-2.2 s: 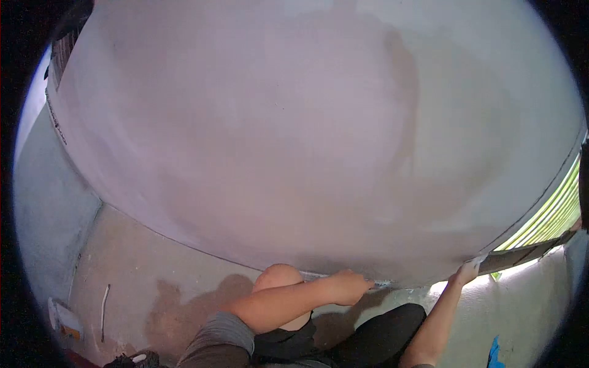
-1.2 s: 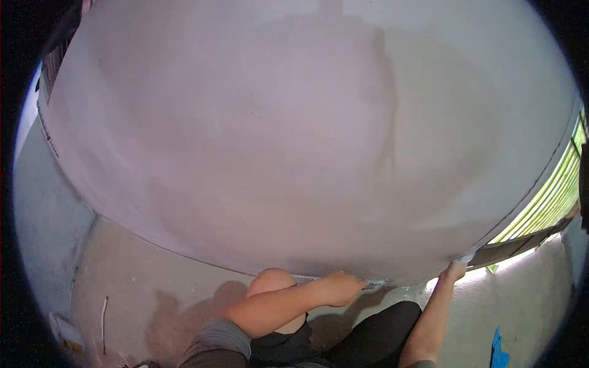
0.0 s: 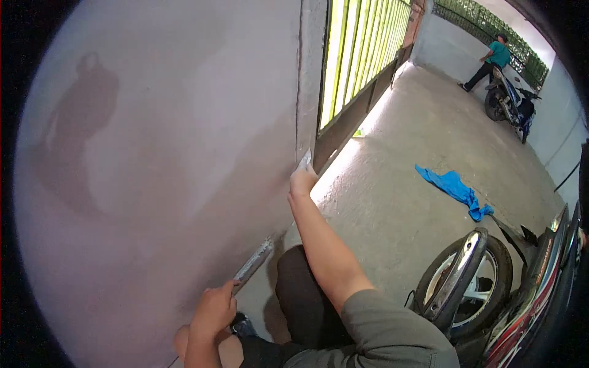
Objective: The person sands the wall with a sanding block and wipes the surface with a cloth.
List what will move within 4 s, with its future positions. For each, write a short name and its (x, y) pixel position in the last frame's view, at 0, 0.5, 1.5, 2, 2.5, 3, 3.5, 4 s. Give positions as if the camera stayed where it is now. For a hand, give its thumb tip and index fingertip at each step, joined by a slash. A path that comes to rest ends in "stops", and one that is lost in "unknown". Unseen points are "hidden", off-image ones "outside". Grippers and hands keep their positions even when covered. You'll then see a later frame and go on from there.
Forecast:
right hand: (306, 159)/(299, 163) (303, 161)/(301, 161) (305, 155)/(301, 154) (304, 156)/(301, 156) (303, 156)/(297, 153) (299, 158)/(296, 156) (297, 158)/(297, 157) (295, 165)/(295, 161)

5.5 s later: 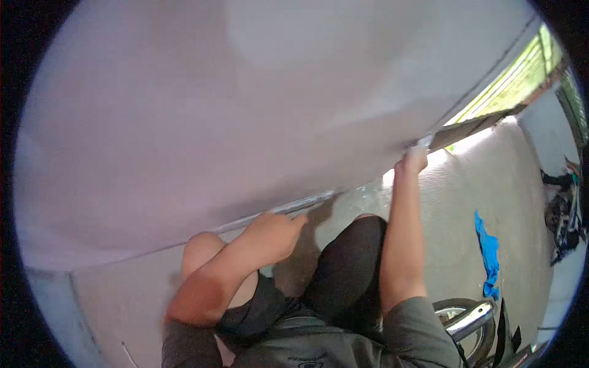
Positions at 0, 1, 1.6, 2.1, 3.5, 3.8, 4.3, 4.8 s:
right hand: (417, 141)/(416, 142) (421, 139)/(418, 137) (424, 137)/(420, 131) (430, 137)/(422, 132) (423, 137)/(417, 130) (427, 137)/(421, 135) (421, 138)/(421, 135) (420, 137)/(418, 135)

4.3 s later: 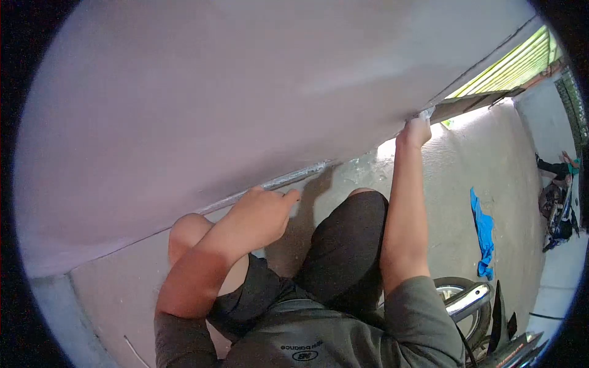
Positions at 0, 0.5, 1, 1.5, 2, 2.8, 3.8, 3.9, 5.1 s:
small gray sanding pad: (424, 114) (425, 115) (413, 120) (416, 121) (406, 127) (389, 138) (440, 104) (436, 108) hidden
left hand: (281, 215)/(293, 201) (285, 214)/(294, 202) (288, 217)/(297, 205) (289, 215)/(293, 205) (292, 215)/(300, 202) (296, 218)/(309, 204) (289, 234)/(302, 217) (284, 242)/(297, 224) (279, 225)/(290, 208)
right hand: (421, 109)/(420, 107) (419, 108)/(417, 106) (410, 118)/(410, 116) (405, 117)/(403, 114) (403, 122)/(402, 119) (388, 133)/(387, 131) (438, 110)/(435, 104) (431, 110)/(431, 105) unknown

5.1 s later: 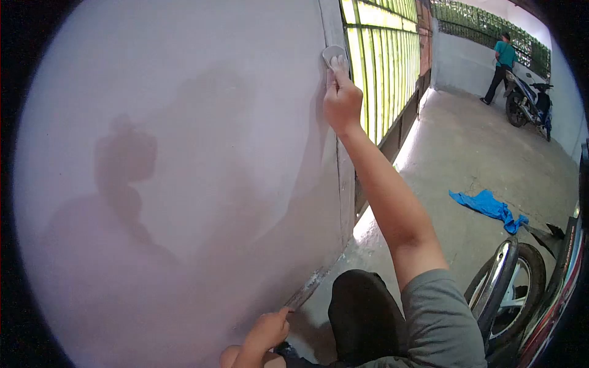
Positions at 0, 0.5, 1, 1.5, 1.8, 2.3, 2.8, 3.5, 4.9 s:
small gray sanding pad: (334, 59) (349, 140) (349, 133) (348, 124) (347, 107) (339, 98) (337, 96) (360, 160) (341, 184)
left hand: (287, 323)/(291, 311) (285, 322)/(289, 311) (301, 318)/(306, 307) (305, 314)/(315, 296) outside/(316, 363) outside outside (318, 328)/(320, 315) (329, 336)/(324, 326)
right hand: (330, 75)/(334, 58) (343, 147)/(349, 134) (346, 143)/(348, 133) (344, 127)/(347, 115) (345, 117)/(347, 100) (336, 106)/(341, 95) (337, 103)/(339, 85) (362, 157)/(363, 153) (336, 184)/(341, 173)

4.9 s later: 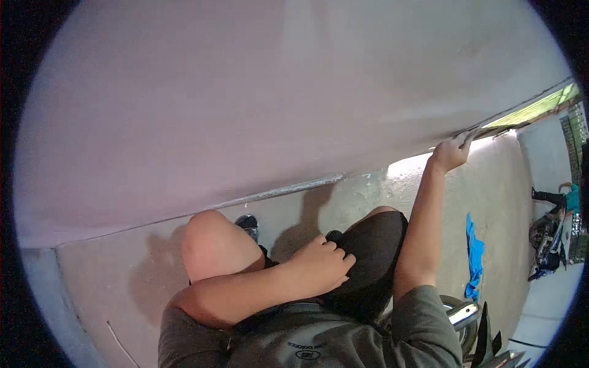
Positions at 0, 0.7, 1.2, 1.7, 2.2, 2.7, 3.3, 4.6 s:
small gray sanding pad: (467, 136) (468, 136) (463, 140) (489, 128) (482, 132) (475, 136) (465, 135) (439, 147)
left hand: (345, 278)/(345, 260) (340, 278)/(346, 262) (336, 279)/(347, 261) (338, 281)/(354, 264) (345, 280)/(360, 263) (346, 279)/(357, 263) (353, 284)/(364, 269) (336, 277)/(346, 258)
right hand: (466, 133)/(473, 128) (466, 134)/(475, 128) (465, 135)/(466, 132) (484, 131)/(486, 126) (479, 133)/(484, 129) (471, 137)/(476, 133) (460, 138)/(461, 132) (437, 138)/(435, 137)

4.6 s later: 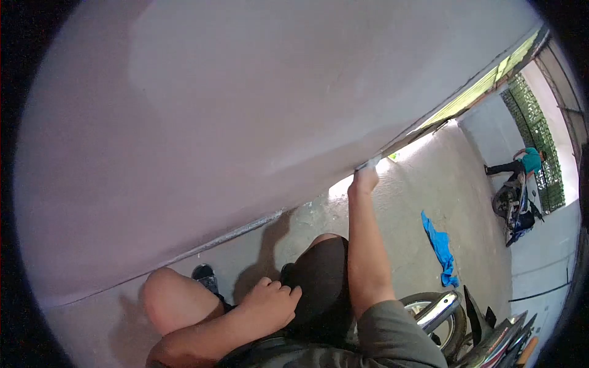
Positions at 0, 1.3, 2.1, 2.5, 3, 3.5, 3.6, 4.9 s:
small gray sanding pad: (370, 163) (372, 160) (370, 162) (367, 165) (360, 171) (376, 180) (392, 178) (412, 139)
left hand: (291, 311)/(295, 291) (292, 317)/(297, 297) (295, 317)/(301, 296) (293, 316)/(300, 293) (295, 320)/(301, 297) (283, 302)/(281, 288) (282, 300)/(281, 292) (294, 289)/(281, 285)
right hand: (366, 156)/(364, 154) (379, 151)/(371, 147) (375, 153)/(368, 151) (365, 157)/(362, 155) (361, 161)/(358, 159) (375, 177)/(377, 175) (386, 171)/(388, 171) (400, 135)/(422, 121)

